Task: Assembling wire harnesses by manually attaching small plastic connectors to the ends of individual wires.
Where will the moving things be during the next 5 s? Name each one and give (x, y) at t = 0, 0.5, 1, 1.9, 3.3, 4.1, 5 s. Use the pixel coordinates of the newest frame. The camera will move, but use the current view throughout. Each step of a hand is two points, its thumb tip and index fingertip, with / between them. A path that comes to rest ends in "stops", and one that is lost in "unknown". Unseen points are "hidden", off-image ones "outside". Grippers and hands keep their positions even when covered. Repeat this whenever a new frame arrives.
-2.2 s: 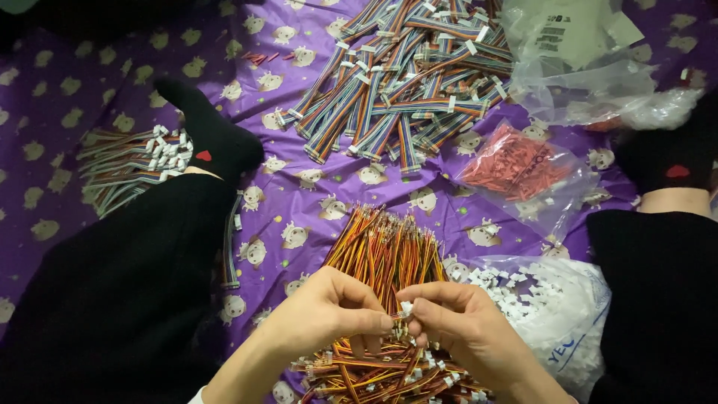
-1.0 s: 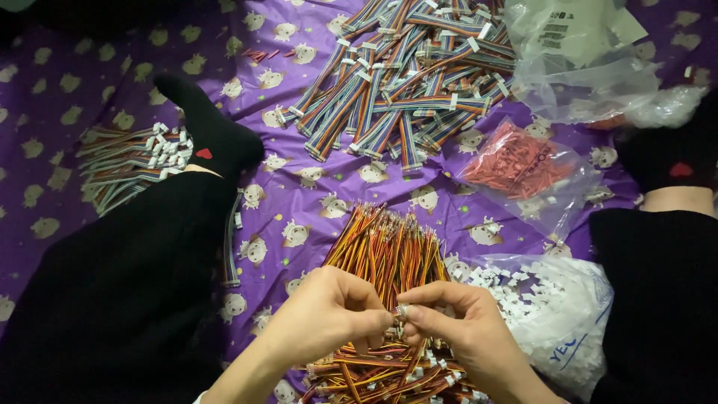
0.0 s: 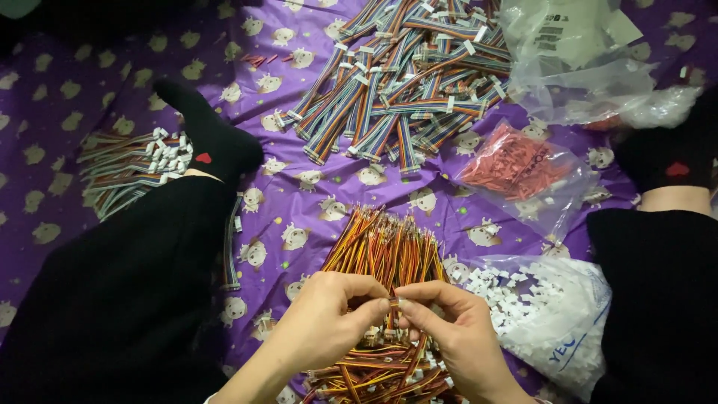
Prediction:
red, yellow and brown wire strip: hidden (332, 258) (335, 257) (362, 287) (393, 325) (392, 300) (394, 280)
small white plastic connector: hidden hidden hidden hidden (411, 314) (414, 290) (412, 274)
left hand: (378, 309)/(382, 318) (391, 331)/(392, 348) (324, 269)/(318, 275) (368, 263)/(378, 258) (386, 328)/(386, 337) (390, 301)/(389, 312) (392, 285)/(395, 290)
right hand: (406, 310)/(398, 296) (418, 300)/(409, 289) (429, 277)/(419, 277) (382, 339)/(371, 339) (416, 324)/(403, 297) (425, 295)/(414, 280) (418, 280)/(412, 266)

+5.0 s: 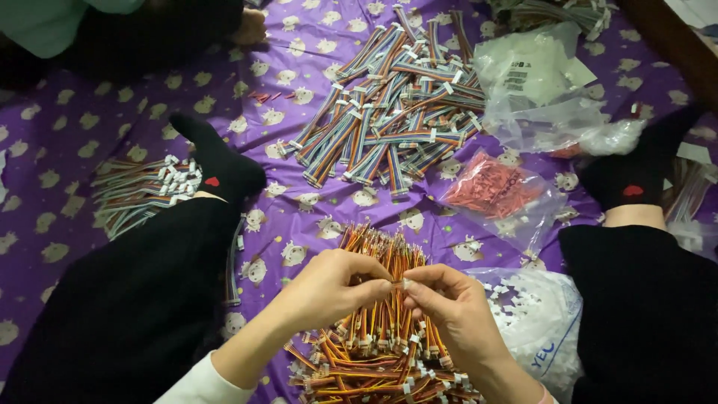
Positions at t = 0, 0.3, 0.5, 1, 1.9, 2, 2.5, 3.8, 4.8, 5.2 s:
red, yellow and brown wire strip: (388, 284) (363, 287) (375, 284) (366, 284) hidden hidden hidden hidden hidden hidden
red, yellow and brown wire strip: hidden hidden hidden hidden hidden (336, 270) (361, 253) (395, 283) (345, 291) (349, 297)
small white plastic connector: hidden hidden hidden hidden hidden hidden hidden hidden (445, 263) (403, 245)
left hand: (387, 292)/(389, 297) (382, 287)/(384, 293) (384, 290)/(386, 296) (380, 284)/(384, 291) (351, 289)/(354, 292) (333, 267)/(329, 268) (358, 258)/(358, 263) (397, 291)/(398, 309) (371, 277)/(373, 291) (374, 284)/(375, 297)
right hand: (410, 289)/(405, 277) (403, 291)/(398, 279) (404, 291)/(399, 279) (402, 290)/(397, 277) (439, 269)/(430, 272) (440, 266)/(428, 269) (373, 307)/(364, 307) (420, 276)/(405, 278) (441, 271)/(433, 251) (405, 248)/(408, 240)

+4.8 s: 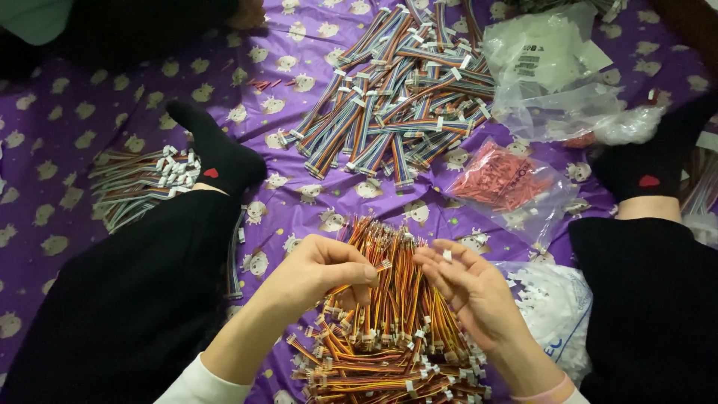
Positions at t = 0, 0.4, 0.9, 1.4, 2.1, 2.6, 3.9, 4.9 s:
red, yellow and brown wire strip: (343, 286) (348, 292) (350, 295) (354, 297) (355, 284) (352, 282) (339, 278) hidden
small white plastic connector: (448, 256) (404, 237) (405, 263) (403, 281) (391, 280) (396, 274) (408, 270) hidden
left hand: (371, 271)/(372, 285) (374, 279)/(375, 292) (379, 285)/(379, 296) (381, 291)/(378, 304) (380, 293)/(379, 306) (377, 284)/(379, 291) (393, 282)/(405, 257) (364, 245)/(367, 252)
right hand: (444, 264)/(435, 243) (407, 241)/(409, 232) (413, 262)/(400, 252) (414, 286)/(403, 271) (403, 290)/(394, 277) (407, 283)/(400, 267) (421, 274)/(410, 262) (367, 300)/(359, 303)

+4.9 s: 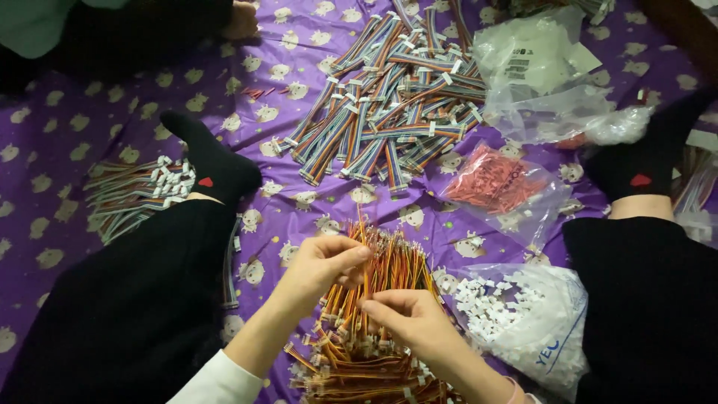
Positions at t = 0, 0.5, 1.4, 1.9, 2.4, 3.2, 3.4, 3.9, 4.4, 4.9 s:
red, yellow and brown wire strip: (365, 264) (386, 247) (399, 286) (400, 283) (382, 289) (383, 315) (347, 324) (361, 320) (380, 302) (358, 295)
small white plastic connector: hidden hidden hidden hidden (407, 284) (400, 305) (406, 302) (402, 305) (395, 298) (399, 291)
left hand: (365, 253)/(368, 260) (387, 284)/(396, 281) (394, 289)/(405, 291) (398, 296)/(402, 309) (390, 294)/(396, 299) (392, 320)/(399, 324) (384, 317)/(387, 324) (383, 320)/(381, 330) (381, 313)/(379, 326) (377, 297)/(372, 307)
right hand: (368, 308)/(360, 310) (401, 293)/(394, 305) (418, 280)/(399, 283) (419, 278)/(408, 281) (413, 289)/(402, 271) (408, 309)/(395, 295) (415, 303)/(404, 291) (412, 307)/(402, 294) (402, 306)/(394, 293) (406, 299)/(401, 285)

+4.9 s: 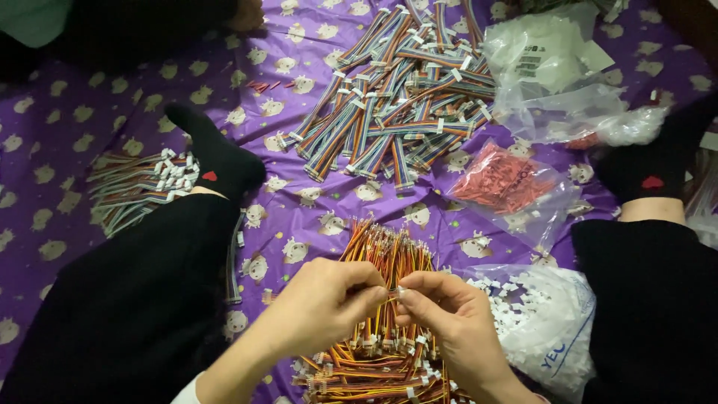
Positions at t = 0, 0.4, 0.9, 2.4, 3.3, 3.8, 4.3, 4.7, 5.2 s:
red, yellow and brown wire strip: (359, 295) (337, 289) (346, 277) hidden hidden hidden hidden hidden hidden
small white plastic connector: (401, 292) (400, 289) (411, 277) hidden hidden hidden hidden hidden hidden
red, yellow and brown wire strip: hidden hidden hidden hidden (346, 253) (403, 267) (369, 283) (415, 294) (396, 283)
handful of white plastic connectors: hidden hidden hidden (499, 286) (503, 279) hidden hidden hidden (441, 305)
left hand: (379, 298)/(373, 308) (381, 293)/(379, 295) (391, 286)/(389, 277) (400, 331)/(401, 309) (346, 266)/(344, 268) (395, 284)/(407, 283) (363, 244)/(378, 239) (413, 309)/(423, 312) (401, 287)/(411, 294)
right hand: (408, 299)/(403, 285) (409, 297)/(402, 283) (418, 287)/(411, 272) (453, 288)/(487, 271) (511, 261)/(493, 253) (406, 309)/(393, 318) (379, 345)/(371, 346) (436, 278)/(416, 281) (452, 282)/(412, 259)

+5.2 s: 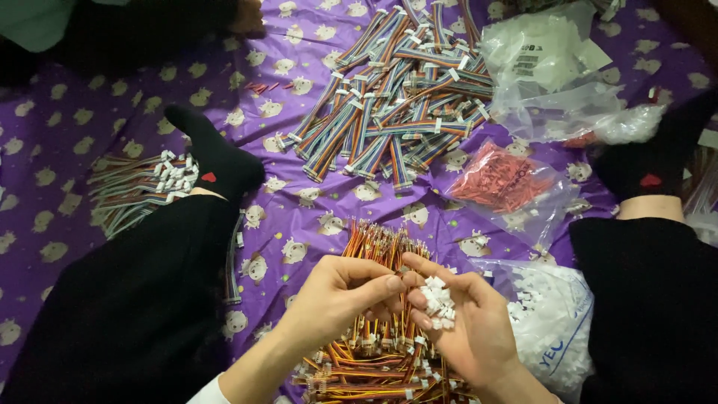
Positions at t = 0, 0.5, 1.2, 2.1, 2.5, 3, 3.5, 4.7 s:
red, yellow and brown wire strip: (393, 281) (392, 291) (394, 302) (361, 321) (358, 326) (358, 327) (382, 315) (337, 288)
handful of white plastic connectors: (439, 303) (447, 311) (444, 317) (455, 314) (456, 307) (450, 307) (446, 314) (443, 303)
small white plastic connector: hidden (430, 282) (423, 298) (411, 299) (409, 310) (406, 312) (397, 308) (403, 287)
left hand: (398, 284)/(407, 292) (393, 296)/(397, 310) (394, 306)/(397, 317) (392, 312)/(392, 325) (391, 320)/(389, 333) (391, 322)/(386, 336) (388, 318)/(386, 331) (379, 297)/(379, 298)
right hand: (448, 279)/(409, 257) (437, 277)/(415, 264) (427, 283)/(411, 281) (424, 307)/(416, 291) (419, 315)/(409, 304) (416, 319)/(407, 309) (406, 317)/(396, 309) (412, 296)/(401, 290)

